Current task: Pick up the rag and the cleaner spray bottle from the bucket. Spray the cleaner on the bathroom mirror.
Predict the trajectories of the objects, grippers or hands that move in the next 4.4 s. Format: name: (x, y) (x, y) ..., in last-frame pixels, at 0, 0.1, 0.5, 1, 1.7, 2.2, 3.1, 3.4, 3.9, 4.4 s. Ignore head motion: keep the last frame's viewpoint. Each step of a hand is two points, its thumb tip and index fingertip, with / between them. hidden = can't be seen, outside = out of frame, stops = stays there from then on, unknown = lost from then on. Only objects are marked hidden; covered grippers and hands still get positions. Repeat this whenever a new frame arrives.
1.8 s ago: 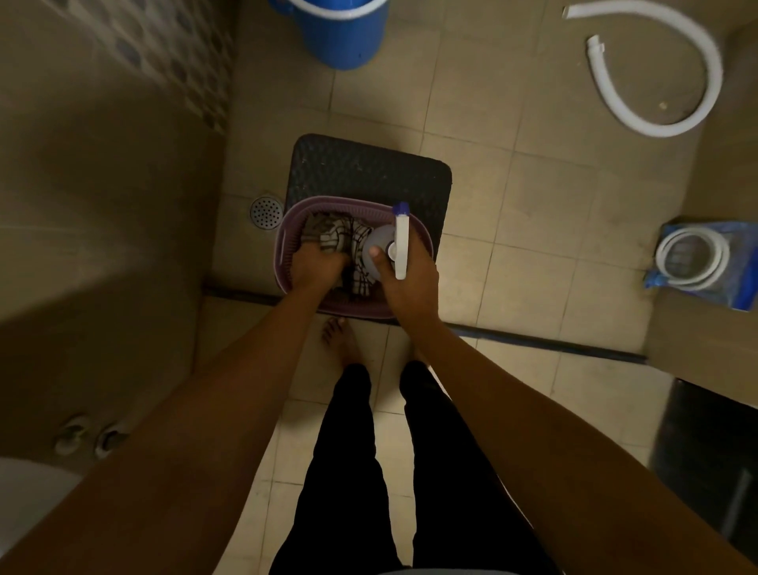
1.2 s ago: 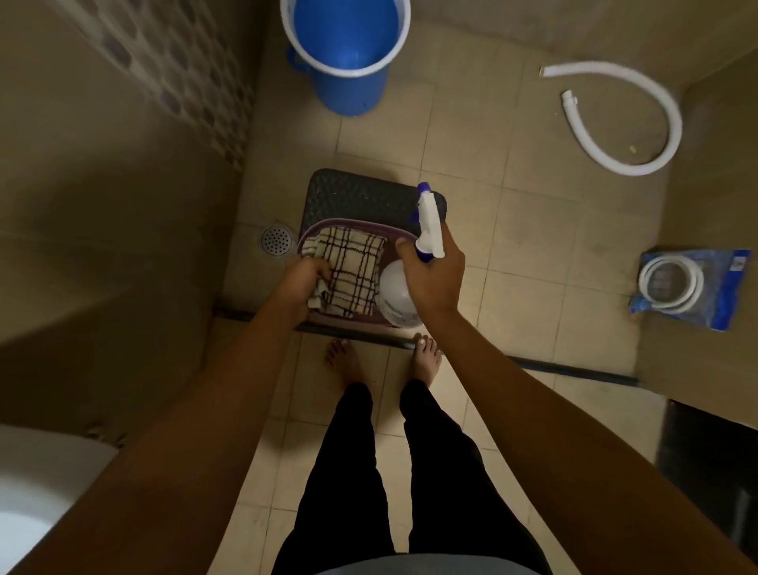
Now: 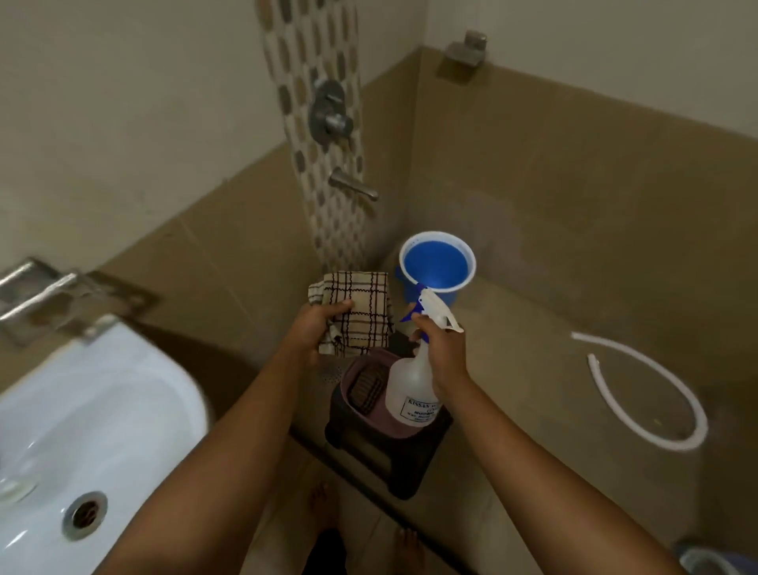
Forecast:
beige plaid rag: (354, 313) (331, 308) (141, 329) outside hidden hidden hidden hidden hidden hidden
white spray bottle with blue nozzle: (418, 370) (403, 361) (278, 369) outside hidden hidden hidden hidden hidden hidden
left hand: (352, 308)/(357, 304) (328, 303)/(332, 297) (127, 328)/(136, 308) outside unknown
right hand: (414, 317)/(416, 308) (393, 306)/(392, 295) (226, 305)/(230, 288) outside unknown

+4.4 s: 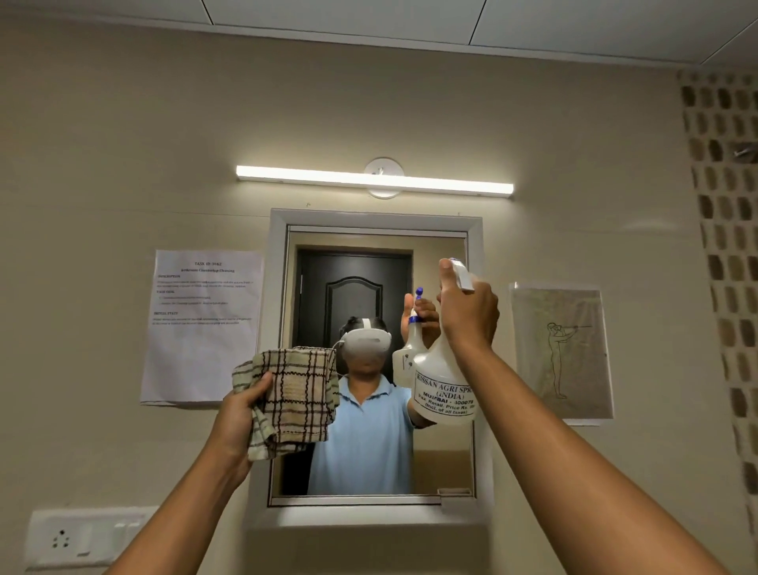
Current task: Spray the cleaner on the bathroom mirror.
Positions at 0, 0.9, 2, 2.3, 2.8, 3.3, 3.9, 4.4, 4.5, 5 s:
beige plaid rag: (290, 400) (249, 434) (283, 466) (249, 480) (234, 496) (298, 497) (279, 511) (205, 529) (211, 532) (306, 529)
white spray bottle with blue nozzle: (448, 354) (325, 404) (446, 479) (361, 484) (333, 530) (466, 530) outside outside outside outside
left hand: (273, 376)/(291, 374) (232, 409)/(256, 412) (264, 441)/(286, 440) (231, 455)/(255, 456) (215, 468)/(239, 470) (280, 469)/(302, 465) (263, 481)/(286, 479) (189, 499)/(215, 500) (195, 502)/(221, 501) (288, 499)/(308, 493)
right hand: (447, 259)/(443, 289) (309, 299)/(309, 332) (441, 369)/(435, 392) (353, 367)/(351, 393) (318, 410)/(318, 431) (454, 412)/(453, 440) (406, 457)/(404, 479) (293, 494)/(301, 522) (306, 498)/(314, 527) (429, 491)/(433, 525)

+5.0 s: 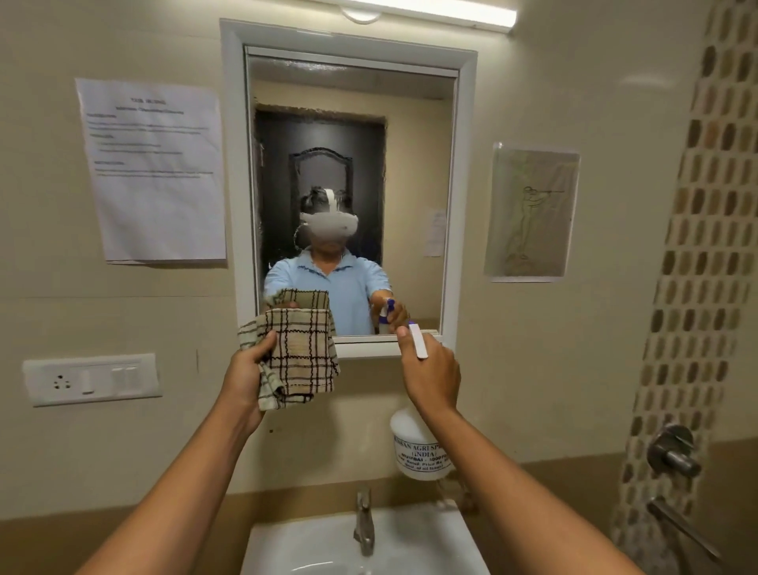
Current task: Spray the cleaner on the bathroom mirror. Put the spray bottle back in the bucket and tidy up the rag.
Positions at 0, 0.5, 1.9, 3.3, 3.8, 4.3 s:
beige plaid rag: (296, 357) (343, 359) (651, 547) outside outside outside
white spray bottle with blue nozzle: (422, 420) (445, 435) outside outside outside outside
left hand: (278, 335)/(296, 331) (329, 337)/(346, 331) (633, 518)/(652, 523) outside outside outside
right hand: (405, 325)/(407, 351) (439, 337)/(438, 363) outside outside outside outside

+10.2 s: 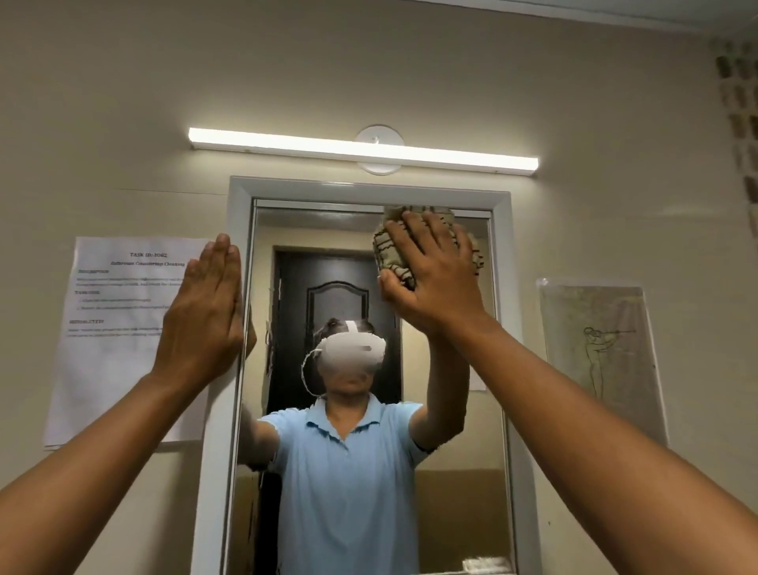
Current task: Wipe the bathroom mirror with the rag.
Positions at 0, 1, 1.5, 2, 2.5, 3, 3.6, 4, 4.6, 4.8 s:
beige plaid rag: (426, 248) (318, 249) (294, 352) (415, 296) (466, 365) (376, 320) (291, 410) (348, 416) (477, 442) (471, 487)
left hand: (239, 299)/(231, 245) (231, 320)/(232, 263) (227, 346)/(227, 290) (218, 380)/(231, 316) (221, 388)/(230, 326) (217, 397)/(229, 337) (221, 406)/(223, 349) (216, 438)/(226, 374) (212, 455)/(222, 384) (216, 454)/(221, 386)
right hand: (387, 269)/(395, 220) (264, 267)/(283, 217) (245, 392)/(254, 333) (373, 323)/(381, 273) (416, 386)/(438, 332) (325, 343)/(345, 291) (239, 448)/(251, 383) (311, 459)/(306, 398) (431, 462)/(452, 407) (422, 511)/(446, 451)

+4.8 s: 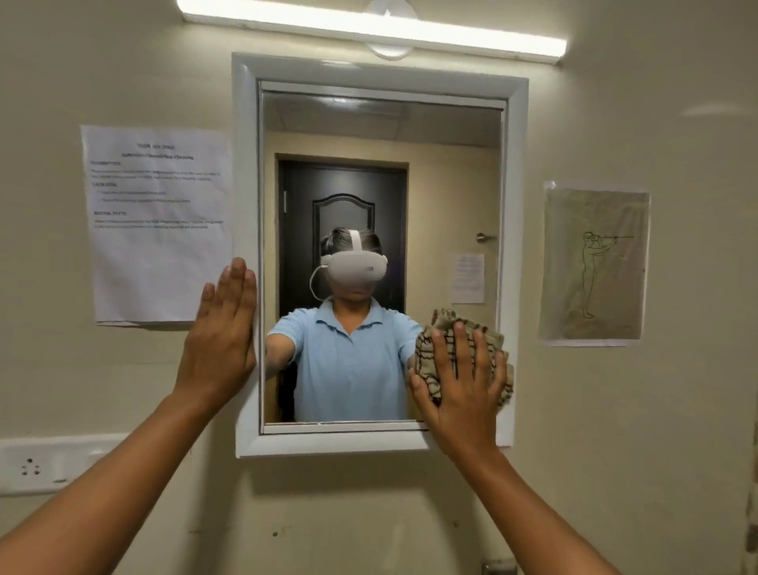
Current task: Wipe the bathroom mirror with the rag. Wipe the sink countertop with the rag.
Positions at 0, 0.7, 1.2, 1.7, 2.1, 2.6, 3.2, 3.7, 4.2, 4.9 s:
beige plaid rag: (462, 358) (305, 267) (296, 384) (401, 387) (475, 373) (391, 397) (399, 432) (441, 524) outside outside
left hand: (246, 325)/(245, 269) (250, 329)/(245, 279) (248, 368)/(243, 321) (236, 385)/(243, 326) (245, 385)/(244, 325) (252, 392)/(247, 336) (249, 394)/(247, 339) (323, 472)/(308, 418) outside outside
right hand: (420, 375)/(443, 331) (257, 290)/(273, 241) (255, 412)/(267, 361) (372, 414)/(373, 368) (442, 392)/(457, 348) (358, 425)/(356, 377) (396, 458)/(361, 441) (417, 540)/(434, 491) outside outside

